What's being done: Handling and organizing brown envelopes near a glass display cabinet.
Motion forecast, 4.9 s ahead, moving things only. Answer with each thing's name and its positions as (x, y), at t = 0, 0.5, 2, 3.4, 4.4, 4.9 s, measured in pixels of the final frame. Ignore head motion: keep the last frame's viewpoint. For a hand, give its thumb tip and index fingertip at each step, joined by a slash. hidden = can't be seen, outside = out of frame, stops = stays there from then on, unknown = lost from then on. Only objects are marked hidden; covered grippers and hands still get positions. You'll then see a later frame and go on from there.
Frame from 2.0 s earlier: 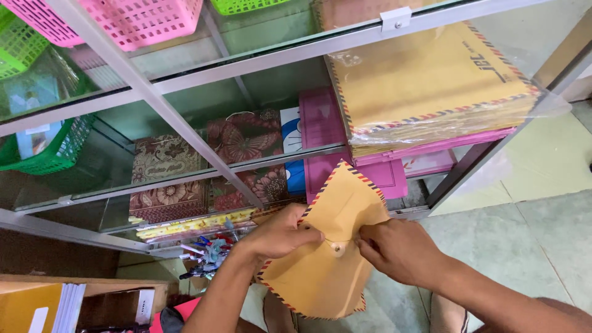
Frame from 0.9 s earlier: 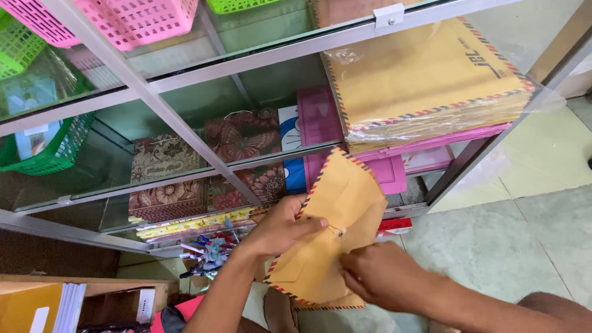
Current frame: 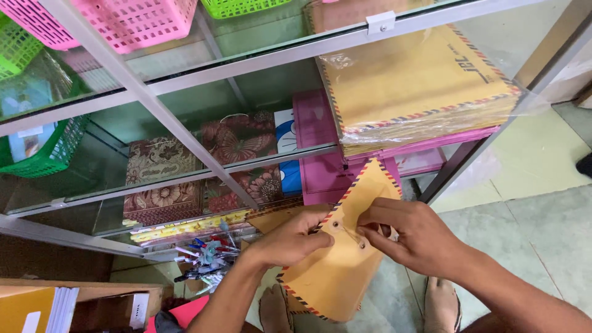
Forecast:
brown airmail envelope with striped border: (340, 246) (335, 235) (319, 227) (345, 219) (330, 220) (377, 203)
left hand: (334, 242)/(350, 229) (319, 229)/(336, 219) (313, 228)/(330, 212) (305, 225)/(312, 214) (294, 214)/(296, 209) (293, 186)/(299, 177)
right hand: (363, 232)/(363, 225) (371, 222)/(373, 216) (354, 248)/(346, 231) (384, 211)/(390, 206) (382, 226)/(387, 211) (430, 196)/(418, 189)

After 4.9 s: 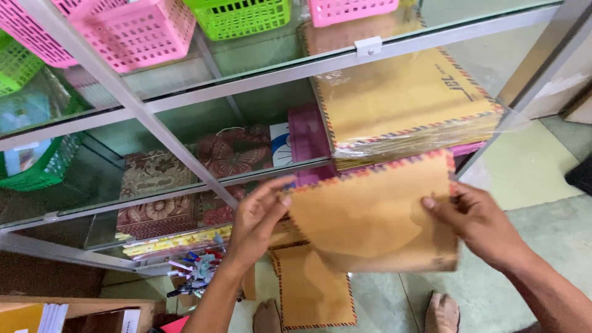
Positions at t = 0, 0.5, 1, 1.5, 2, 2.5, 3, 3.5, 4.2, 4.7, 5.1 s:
brown airmail envelope with striped border: (372, 215) (400, 237) (423, 207) (427, 203) (424, 187) (424, 190) (423, 186) (421, 191) (423, 181) (422, 188) (420, 191)
left hand: (289, 198)/(295, 189) (355, 163)/(352, 144) (346, 139)/(345, 131) (346, 140)/(346, 131) (330, 176)/(352, 146) (336, 160)/(343, 143) (334, 160)/(338, 139) (335, 160)/(342, 141) (337, 154)/(340, 141) (333, 157)/(337, 137) (338, 149)/(326, 130)
right hand: (423, 207)/(412, 201) (450, 203)/(444, 201) (500, 162)/(486, 151) (501, 151)/(492, 149) (493, 143)/(483, 139) (487, 139)/(481, 139) (493, 137)/(487, 135) (493, 142)/(493, 137) (493, 134)/(504, 125) (494, 133)/(510, 121) (502, 135)/(518, 123)

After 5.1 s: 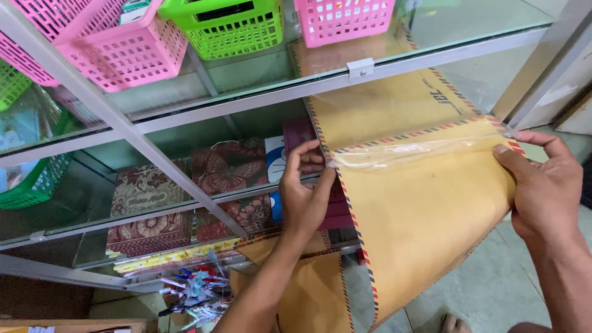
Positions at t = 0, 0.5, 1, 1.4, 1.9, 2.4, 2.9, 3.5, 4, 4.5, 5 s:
brown airmail envelope with striped border: (418, 208) (418, 206) (413, 210) (416, 209) (417, 209) (423, 206) (420, 200) (410, 186) (401, 186) (403, 194) (406, 183)
left hand: (333, 165)/(320, 145) (332, 164)/(326, 152) (341, 162)/(324, 149) (330, 156)/(322, 149) (327, 158)/(329, 144) (333, 166)/(334, 143) (333, 170)/(334, 149) (335, 166)/(334, 146) (344, 162)/(325, 149) (326, 164)/(316, 150) (319, 159)/(313, 142)
right hand: (500, 150)/(516, 137) (496, 146)/(515, 136) (480, 149)/(497, 133) (493, 146)/(512, 130) (493, 147)/(498, 140) (505, 145)/(505, 140) (501, 148)/(497, 142) (483, 141)/(478, 137) (474, 144)/(466, 135) (482, 140)/(475, 133) (481, 127)/(477, 119)

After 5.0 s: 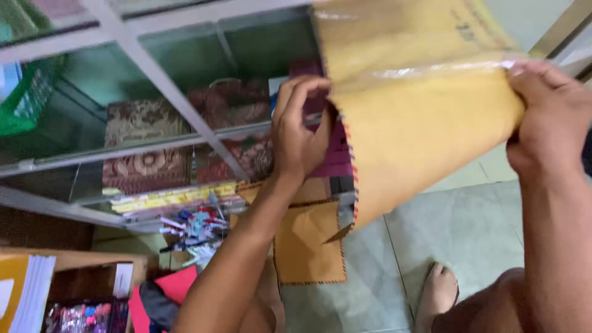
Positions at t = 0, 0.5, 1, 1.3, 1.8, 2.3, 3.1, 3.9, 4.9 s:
brown airmail envelope with striped border: (421, 134) (416, 139) (397, 162) (398, 166) (408, 156) (410, 140) (427, 137) (440, 141) (419, 140)
left hand: (327, 105)/(323, 85) (334, 98)/(333, 78) (319, 105)/(320, 91) (310, 108)/(322, 92) (328, 113)/(324, 90) (342, 102)/(319, 81) (334, 97)/(330, 93) (355, 133)/(356, 110) (377, 148)/(370, 113)
right hand: (510, 73)/(507, 63) (511, 62)/(507, 60) (484, 77)/(475, 72) (482, 82)/(476, 75) (483, 84)/(480, 78) (411, 126)/(449, 88) (348, 165)/(360, 108) (371, 151)/(406, 92) (382, 129)/(390, 89)

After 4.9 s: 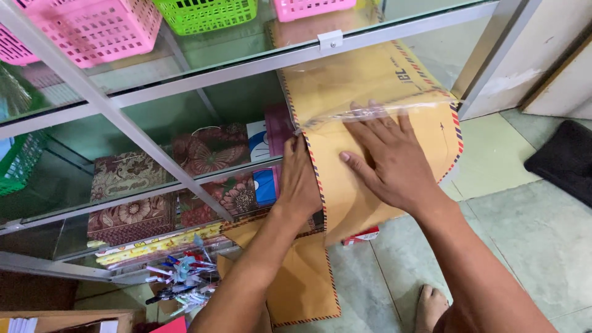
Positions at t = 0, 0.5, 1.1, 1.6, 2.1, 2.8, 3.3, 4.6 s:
left hand: (345, 172)/(337, 141) (352, 166)/(344, 135) (356, 165)/(348, 130) (358, 163)/(349, 128) (356, 162)/(347, 128) (338, 171)/(334, 136) (313, 137)/(306, 147) (308, 139)/(303, 128)
right hand: (344, 154)/(349, 120) (342, 146)/(341, 119) (345, 141)/(347, 118) (350, 134)/(352, 103) (354, 135)/(352, 109) (348, 114)/(354, 105) (349, 114)/(346, 93) (344, 133)/(340, 117)

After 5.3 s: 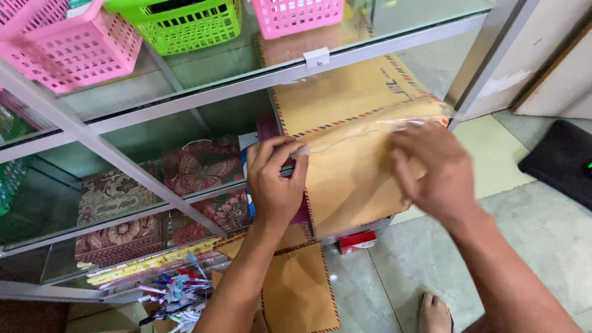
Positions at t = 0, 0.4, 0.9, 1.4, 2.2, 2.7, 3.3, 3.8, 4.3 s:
brown airmail envelope with striped border: (368, 165) (365, 160) (362, 159) (356, 179) (378, 185) (371, 172) (357, 161) (365, 154) (359, 144)
left hand: (304, 151)/(300, 144) (308, 157)/(302, 143) (307, 169)/(284, 149) (287, 147)/(262, 138) (295, 158)/(274, 134) (306, 172)/(271, 142) (287, 163)/(258, 146) (286, 160)/(257, 140) (293, 164)/(267, 142)
right hand: (401, 146)/(400, 136) (360, 157)/(366, 132) (361, 153)/(362, 124) (405, 143)/(411, 136) (449, 141)/(448, 143) (442, 131)/(440, 132) (434, 141)/(441, 126) (430, 151)/(441, 120) (434, 136)/(453, 105)

